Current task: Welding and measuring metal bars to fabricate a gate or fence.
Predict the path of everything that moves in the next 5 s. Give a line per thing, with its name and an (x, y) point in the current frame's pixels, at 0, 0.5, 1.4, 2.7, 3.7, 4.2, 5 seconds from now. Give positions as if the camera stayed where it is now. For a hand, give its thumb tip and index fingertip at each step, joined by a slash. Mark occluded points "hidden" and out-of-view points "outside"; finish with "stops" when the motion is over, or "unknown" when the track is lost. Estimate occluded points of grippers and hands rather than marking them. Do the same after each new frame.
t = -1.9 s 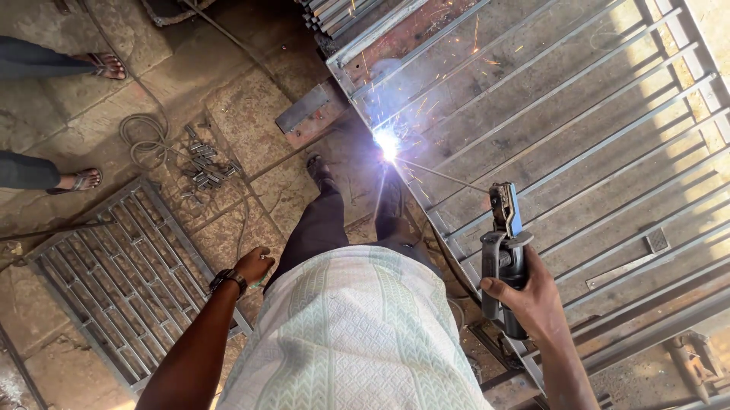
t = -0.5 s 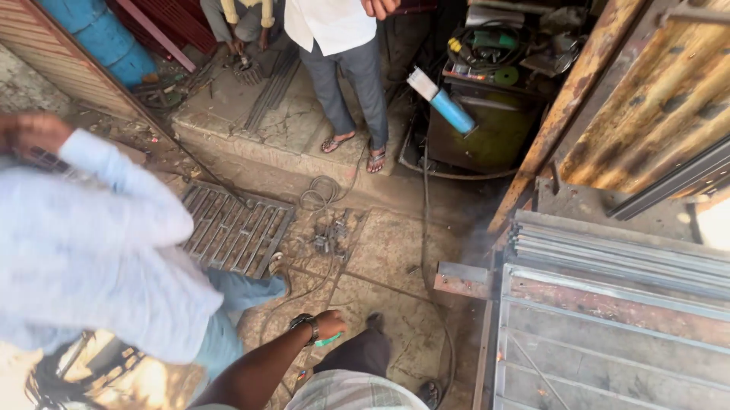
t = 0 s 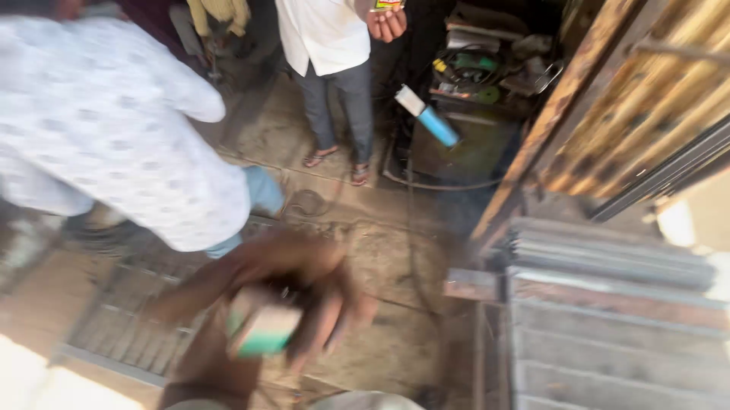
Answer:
green and silver tape measure: (262, 325) (267, 304) (237, 365) (251, 374) (260, 349) stops
left hand: (241, 246)/(366, 213) (283, 292)/(268, 303) (261, 346)/(246, 361) (275, 357)/(255, 373) (287, 337)/(268, 342) stops

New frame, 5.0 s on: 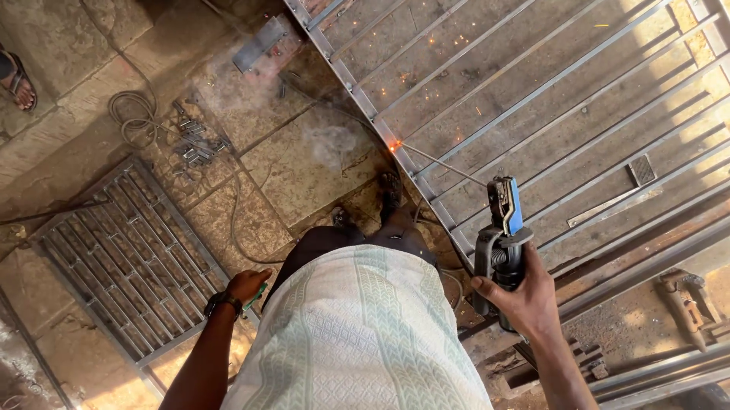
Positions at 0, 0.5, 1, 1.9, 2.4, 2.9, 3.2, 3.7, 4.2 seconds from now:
welding electrode holder with rod: (502, 248) (501, 248) (542, 266) outside (498, 368) (500, 359) (491, 363) stops
green and silver tape measure: (258, 292) (258, 286) (249, 259) (234, 218) (234, 235) (312, 208) (468, 268) (461, 181) (601, 331)
left hand: (270, 269)/(264, 281) (272, 264)/(265, 278) (267, 257)/(263, 270) (257, 212)/(247, 208) (256, 226)/(249, 225) (323, 198)/(324, 188) (462, 249)/(469, 243) (478, 175)/(478, 181) (479, 238)/(487, 221)
right hand: (476, 281)/(509, 246) (477, 283)/(511, 244) (514, 287)/(530, 265) outside (525, 394)/(522, 373) (519, 369)/(509, 366) (466, 324)/(511, 307) (525, 312)/(542, 288) (586, 320)/(600, 316)

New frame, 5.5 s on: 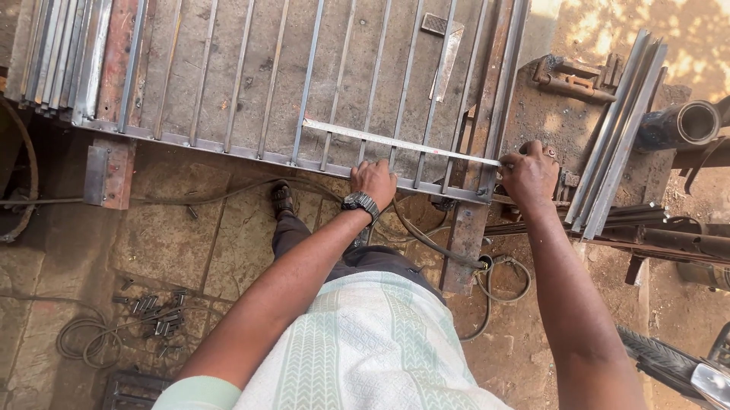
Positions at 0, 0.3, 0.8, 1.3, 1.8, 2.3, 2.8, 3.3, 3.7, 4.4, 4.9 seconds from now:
green and silver tape measure: (510, 166) (509, 167) (465, 180) (308, 150) (299, 126) (300, 131) stops
left hand: (394, 176)/(385, 173) (394, 176)/(386, 175) (423, 201)/(407, 148) (319, 153)/(317, 146) (308, 132)/(304, 124) (309, 134)/(304, 126) stops
right hand: (501, 169)/(503, 162) (502, 169)/(503, 162) (461, 169)/(464, 164) (408, 166)/(399, 171) (410, 213)/(404, 213) (401, 200)/(407, 193) (385, 175)/(401, 172) (386, 175)/(399, 174) (420, 182)/(440, 177) (448, 188)/(455, 188) (451, 189)/(459, 188)

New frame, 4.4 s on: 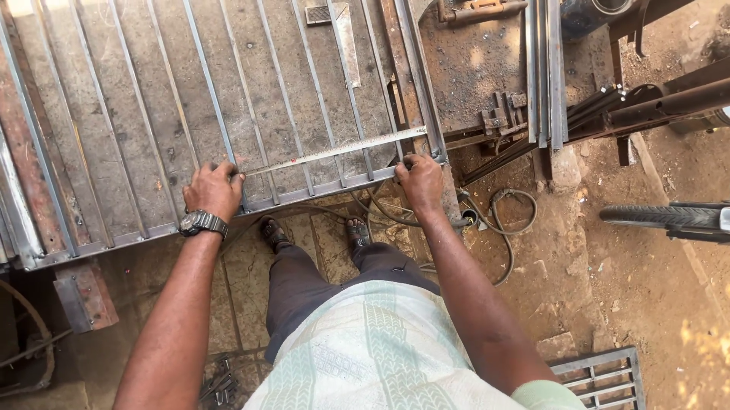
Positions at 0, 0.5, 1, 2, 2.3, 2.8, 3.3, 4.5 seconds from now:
green and silver tape measure: (232, 177) (232, 176) (231, 176) (199, 210) (202, 204) (203, 203) (199, 203) (169, 220)
left hand: (243, 179)/(233, 174) (243, 178)/(234, 173) (242, 179)/(233, 174) (210, 206)/(203, 204) (213, 203)/(205, 198) (214, 202)/(206, 198) (210, 202)/(202, 198) (182, 218)/(176, 215)
right hand: (398, 164)/(406, 160) (400, 164)/(407, 159) (399, 166)/(408, 160) (369, 179)/(382, 167) stops

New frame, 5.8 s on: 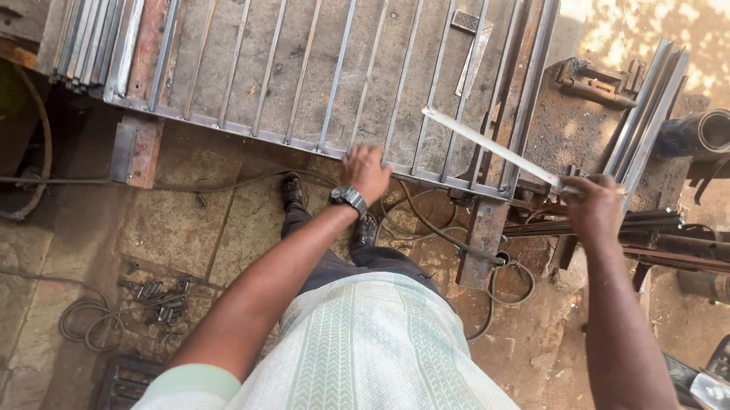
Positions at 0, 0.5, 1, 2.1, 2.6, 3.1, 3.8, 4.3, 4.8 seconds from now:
green and silver tape measure: (573, 189) (544, 185) (543, 184) (542, 184) (541, 184) (524, 176) (513, 174) (517, 166) (483, 163)
left hand: (396, 168)/(387, 158) (389, 160)/(380, 160) (388, 160)/(381, 159) (391, 158)/(382, 157) (390, 159)/(382, 157) (361, 152)/(351, 149) stops
right hand: (557, 192)/(557, 182) (531, 192)/(536, 180) (531, 190)/(534, 180) (528, 190)/(533, 179) (529, 190)/(534, 179) (512, 182)/(517, 172) (502, 180)/(504, 171) (501, 173)/(507, 162) (471, 170)/(475, 159)

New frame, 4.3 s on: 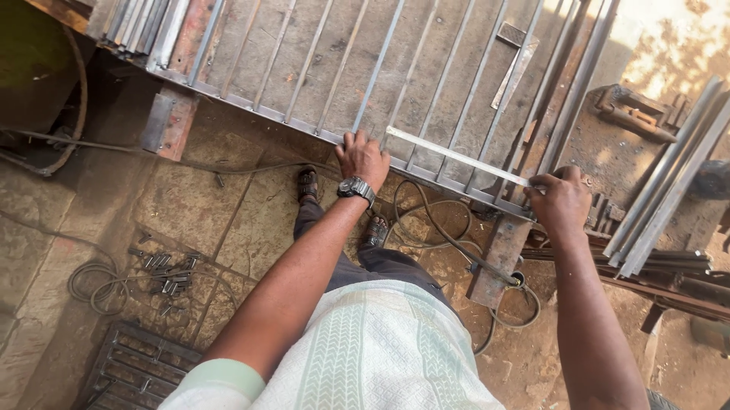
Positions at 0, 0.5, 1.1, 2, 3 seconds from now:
green and silver tape measure: (540, 188) (505, 181) (504, 181) (561, 186) (559, 187)
left hand: (383, 151)/(377, 150) (384, 151)/(377, 151) (384, 152)/(379, 150) (305, 206)/(294, 188) (315, 223)/(306, 203)
right hand: (523, 193)/(531, 183) (493, 186)/(499, 176) (493, 188)/(500, 177) (567, 176)/(570, 171) (531, 260)/(500, 275)

